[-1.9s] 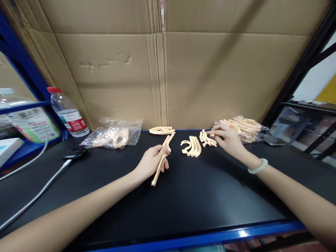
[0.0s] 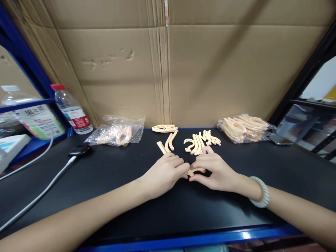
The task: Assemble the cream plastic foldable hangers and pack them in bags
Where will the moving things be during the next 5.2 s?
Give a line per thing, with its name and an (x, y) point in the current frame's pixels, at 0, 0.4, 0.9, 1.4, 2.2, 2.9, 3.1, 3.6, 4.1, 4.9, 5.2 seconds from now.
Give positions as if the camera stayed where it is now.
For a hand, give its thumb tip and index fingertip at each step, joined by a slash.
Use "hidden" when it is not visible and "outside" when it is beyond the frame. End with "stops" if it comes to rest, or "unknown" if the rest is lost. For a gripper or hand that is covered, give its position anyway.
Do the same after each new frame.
cream foldable hanger body: (168, 157) (163, 141) (164, 143) (166, 140) (160, 135) (165, 134) (167, 134) (168, 133) (169, 138) stops
cream hanger hook: (196, 169) (200, 148) (191, 148) (187, 144) (181, 139) stops
cream foldable hanger: (164, 127) (164, 127) (164, 127) (164, 127) (164, 127) (164, 127) (164, 127) (164, 127) (166, 126) (167, 125) (180, 128)
left hand: (189, 171)/(183, 175) (170, 150)/(171, 152) (171, 155)/(175, 146) (174, 155)/(177, 152) (171, 152)/(174, 149) (171, 152)/(174, 149) (171, 151)/(174, 149) (172, 151)/(175, 146) (161, 131)/(164, 128) (164, 127)/(166, 126) (174, 131)/(178, 128)
right hand: (190, 175)/(192, 175) (197, 152)/(196, 150) (196, 151)/(194, 148) (186, 149)/(183, 148) (191, 151)/(190, 148) (210, 146)/(207, 140) (210, 142)/(209, 139) (209, 138)/(206, 135) (208, 139)/(206, 140) (209, 139)/(208, 140) (206, 134)/(204, 136)

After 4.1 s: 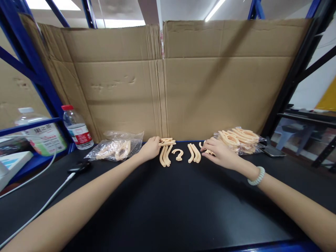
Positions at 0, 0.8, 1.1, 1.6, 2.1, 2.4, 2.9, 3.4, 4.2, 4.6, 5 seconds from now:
cream foldable hanger: (164, 140) (165, 139) (176, 143) (187, 176) (181, 172) (179, 173) (178, 168) (173, 192) (174, 193) (166, 182) (169, 180)
cream hanger end clip: hidden hidden hidden hidden hidden hidden (199, 138) (201, 161) (202, 179) (208, 145) (206, 139)
left hand: (159, 146)/(162, 142) (162, 141)/(164, 140) (171, 145)/(175, 142) (187, 184)/(183, 175) (179, 167)/(181, 166) (176, 163)/(179, 162) (170, 159)/(169, 170) (188, 174)/(187, 175) (189, 179)/(185, 191) (182, 168)/(186, 175) (178, 160)/(183, 163)
right hand: (202, 153)/(201, 154) (204, 153)/(203, 154) (200, 148)/(199, 150) (190, 169)/(191, 177) (193, 156)/(192, 169) (189, 174)/(191, 177) (198, 152)/(200, 154) (187, 172)/(190, 170) (195, 175)/(190, 186) (203, 148)/(199, 152) (209, 145)/(207, 140)

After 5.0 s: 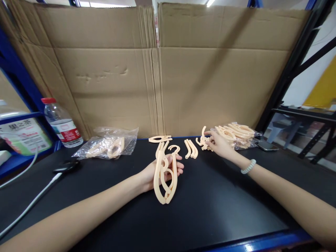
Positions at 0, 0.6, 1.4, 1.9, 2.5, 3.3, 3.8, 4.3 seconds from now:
cream foldable hanger: (165, 178) (169, 179) (174, 170) (171, 163) (168, 165) stops
cream hanger end clip: (204, 135) (202, 142) (202, 142) hidden hidden hidden hidden hidden
cream curved hanger arm: hidden hidden (183, 171) (191, 165) (200, 147) (197, 152) stops
left hand: (175, 156)/(180, 159) (174, 157)/(181, 157) (177, 159)/(179, 163) (172, 155)/(174, 162) (170, 155)/(171, 164) (171, 155)/(172, 166) stops
right hand: (206, 141)/(204, 135) (185, 172)/(182, 167) (182, 175)/(180, 175) (186, 169)/(187, 172) (194, 155)/(191, 157) (200, 152)/(196, 155) stops

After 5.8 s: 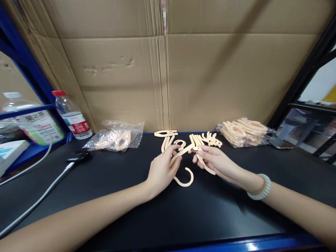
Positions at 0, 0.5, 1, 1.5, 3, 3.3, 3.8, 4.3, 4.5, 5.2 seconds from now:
cream foldable hanger: (180, 160) (179, 169) (179, 171) (169, 174) (173, 164) (175, 160) (172, 158) (167, 164) (162, 156) (160, 150)
cream hanger end clip: (203, 162) (209, 179) (199, 166) (207, 145) (209, 138) hidden hidden hidden hidden hidden
cream hanger hook: hidden hidden hidden hidden (192, 170) (192, 164) (192, 166) (194, 168) (196, 168) (199, 149)
left hand: (179, 158)/(182, 149) (183, 166)/(182, 167) (186, 167)/(181, 173) (181, 154)/(180, 165) (174, 149)/(166, 140) (184, 165)/(188, 158) (186, 167)/(185, 168) (182, 174)/(182, 179) (178, 170)/(181, 175) (161, 157)/(163, 156)
right hand: (196, 150)/(193, 151) (190, 165)/(191, 176) (193, 166)/(203, 179) (209, 139)/(208, 151) (191, 174)/(188, 173) (192, 168)/(192, 169) (191, 170)/(193, 173) (188, 178)/(191, 180) (188, 172)/(193, 173) (195, 153)/(194, 150)

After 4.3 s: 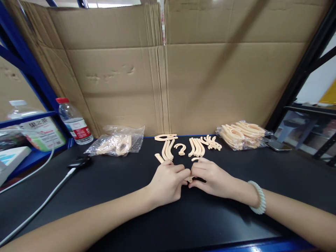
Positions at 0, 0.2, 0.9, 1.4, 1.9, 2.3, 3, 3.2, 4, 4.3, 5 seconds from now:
cream foldable hanger: (168, 168) (162, 161) (159, 155) (161, 155) (159, 154) (162, 152) stops
cream hanger hook: (194, 172) (197, 172) (199, 153) (179, 149) (181, 147) stops
cream foldable hanger: (165, 137) (165, 137) (165, 137) (165, 137) (165, 137) (165, 137) (165, 137) (167, 136) (167, 133) (168, 128) (186, 169)
left hand: (183, 178)/(183, 183) (179, 174)/(182, 179) (162, 161)/(164, 160) (170, 165)/(175, 156) (170, 162)/(176, 159) (170, 163)/(174, 154) (171, 155)/(172, 151) (163, 140)/(167, 137) (164, 134)/(163, 132) (167, 127)/(166, 127) (185, 167)/(186, 157)
right hand: (189, 182)/(192, 183) (189, 176)/(194, 176) (195, 157)/(195, 153) (180, 154)/(178, 155) (181, 152)/(177, 145) (191, 177)/(185, 178) (192, 177)/(186, 178) (192, 177)/(186, 178) (193, 177)/(186, 177) (192, 175)/(188, 176) (192, 161)/(193, 164)

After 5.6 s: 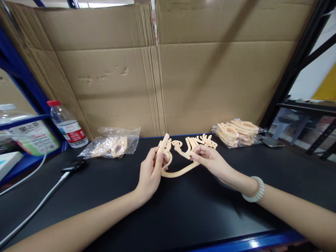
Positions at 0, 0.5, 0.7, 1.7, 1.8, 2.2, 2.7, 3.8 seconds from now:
cream foldable hanger: (173, 161) (180, 171) (179, 172) (171, 196) (170, 197) (167, 179) (170, 170) (172, 171)
cream hanger end clip: (187, 150) (196, 152) (202, 155) (198, 184) (199, 191) (212, 134) (211, 132) (208, 140)
left hand: (164, 152)/(168, 154) (184, 176)/(187, 169) (182, 168)/(184, 159) (184, 173)/(180, 186) (185, 174)/(181, 187) (182, 161)/(185, 168) (172, 157)/(178, 153) (169, 150)/(178, 153)
right hand: (190, 155)/(193, 158) (191, 157)/(193, 156) (190, 159)/(193, 157) (192, 172)/(186, 178) (194, 174)/(186, 181) (206, 142)/(201, 145) (212, 139)/(212, 141) (179, 189)/(178, 185)

